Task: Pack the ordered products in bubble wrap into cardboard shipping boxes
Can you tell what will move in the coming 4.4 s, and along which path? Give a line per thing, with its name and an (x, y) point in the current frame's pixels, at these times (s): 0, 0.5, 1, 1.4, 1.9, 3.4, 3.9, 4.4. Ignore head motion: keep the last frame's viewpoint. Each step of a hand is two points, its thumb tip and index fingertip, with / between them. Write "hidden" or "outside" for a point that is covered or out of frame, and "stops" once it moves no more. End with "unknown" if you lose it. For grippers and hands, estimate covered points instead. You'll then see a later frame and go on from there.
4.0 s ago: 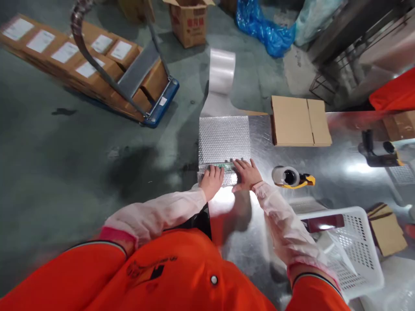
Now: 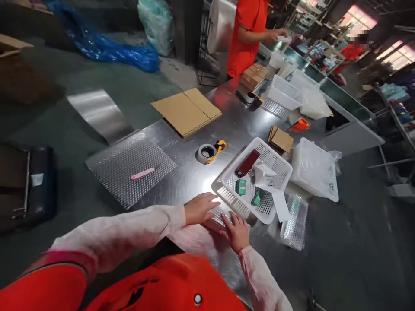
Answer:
bubble-wrapped product bundle: (219, 216) (213, 218) (209, 218) (212, 214) (214, 211) (298, 206) stops
yellow tape dispenser: (211, 152) (209, 159) (212, 226) (190, 249) (204, 234) (203, 154) stops
long dark red box: (247, 163) (247, 163) (247, 163) (247, 163) (247, 163) (247, 163) (257, 154) (132, 146)
left hand: (213, 210)/(221, 202) (212, 170)/(211, 160) (213, 250)/(220, 226) (183, 286)/(196, 252) (201, 266)/(204, 245) (244, 166)/(244, 156) (255, 164)/(253, 153) (120, 163)/(123, 146)
right hand: (221, 231)/(221, 216) (220, 243)/(221, 229) (220, 243)/(219, 232) (218, 235)/(228, 216) (219, 234)/(229, 215) unknown

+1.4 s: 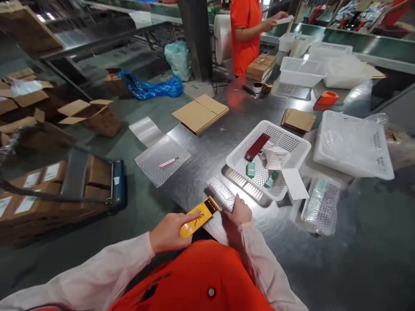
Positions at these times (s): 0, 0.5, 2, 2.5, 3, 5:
bubble-wrapped product bundle: (223, 195) (224, 193) (320, 182) stops
yellow tape dispenser: (199, 217) (213, 208) (211, 144) stops
long dark red box: (257, 147) (257, 147) (257, 147) (261, 133) (154, 141) hidden
left hand: (188, 236)/(201, 216) (206, 228)/(211, 215) (248, 146)/(247, 138) (257, 141)/(254, 132) (147, 152)/(149, 140) unknown

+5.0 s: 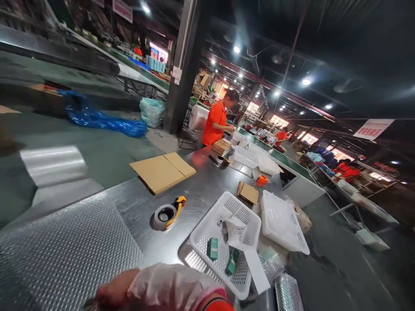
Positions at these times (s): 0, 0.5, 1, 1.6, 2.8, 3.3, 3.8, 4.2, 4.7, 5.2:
long bubble wrap strip: (68, 251) (67, 242) (68, 229) (65, 234) (81, 255) stops
pink utility knife: (87, 236) (87, 236) (87, 236) (87, 236) (87, 236) (87, 236) (87, 236) (105, 242) (126, 250) (144, 257)
long dark red box: hidden hidden (69, 295) (74, 301) outside outside outside outside outside outside
small green box: (213, 248) (213, 248) (213, 248) (213, 248) (213, 248) (213, 248) (202, 233) (192, 220) outside outside
small green box: (232, 262) (232, 262) (232, 262) (232, 262) (232, 262) (227, 250) (223, 239) (219, 229) (120, 305) outside

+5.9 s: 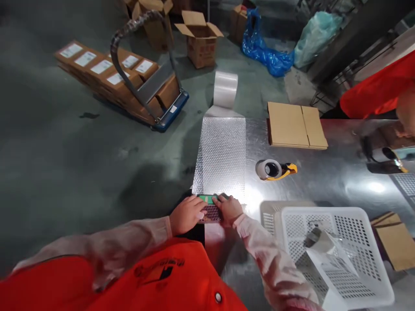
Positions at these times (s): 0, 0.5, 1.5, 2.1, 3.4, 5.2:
long bubble wrap strip: (222, 155) (222, 143) (223, 132) (224, 129) (231, 134) (230, 142)
pink utility knife: hidden hidden hidden hidden (184, 135) (236, 157)
long dark red box: (211, 213) (217, 188) (220, 169) (220, 168) (219, 168) hidden
small green box: (203, 199) (207, 189) (214, 171) (215, 158) (212, 156) hidden
small green box: (213, 199) (217, 189) (225, 170) (225, 156) (231, 158) hidden
left hand: (203, 209)/(208, 206) (214, 192)/(213, 183) (204, 175)/(215, 159) (210, 155)/(209, 153) (185, 141)/(186, 144) (233, 171)/(233, 168)

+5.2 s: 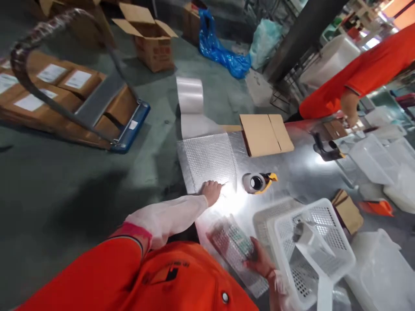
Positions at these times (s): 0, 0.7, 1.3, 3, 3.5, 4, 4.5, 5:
pink utility knife: (222, 184) (226, 201) (220, 191) stops
yellow tape dispenser: (259, 182) (259, 182) (259, 182) (209, 278) outside (218, 274) (217, 278) (200, 292)
long dark red box: hidden (220, 264) (230, 274) hidden (223, 262) (232, 252) (232, 268) (232, 263)
left hand: (220, 191)/(219, 188) (218, 197)/(217, 184) (233, 258)/(239, 243) (201, 309)/(209, 289) outside (210, 307)/(218, 276) outside/(217, 284) outside/(201, 291)

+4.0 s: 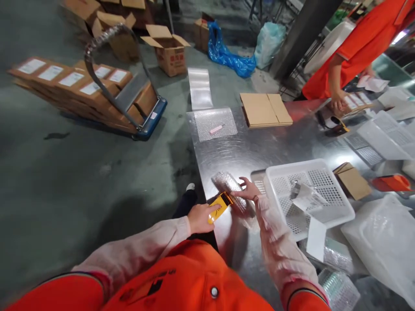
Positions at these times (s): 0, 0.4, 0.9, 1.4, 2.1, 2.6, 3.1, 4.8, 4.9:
yellow tape dispenser: (219, 207) (217, 204) (203, 213) (218, 199) (197, 205) (183, 206) (205, 204) (214, 238) (215, 235)
long dark red box: (232, 195) (230, 203) (231, 201) (232, 201) (216, 205) (220, 206) (219, 203) (221, 196) (221, 196)
left hand: (211, 223)/(218, 206) (205, 223)/(217, 206) (188, 228)/(204, 210) (215, 217)/(220, 206) (186, 227)/(193, 213) (174, 221)/(182, 206) (197, 226)/(207, 203) (205, 264)/(214, 241) (208, 263)/(216, 239)
right hand: (230, 195)/(237, 180) (232, 188)/(234, 187) (233, 188)/(234, 188) (234, 188)/(235, 186) (217, 189)/(218, 188) (228, 197)/(231, 198) (218, 219)/(232, 200) (233, 215)/(235, 217) (238, 205)/(241, 208)

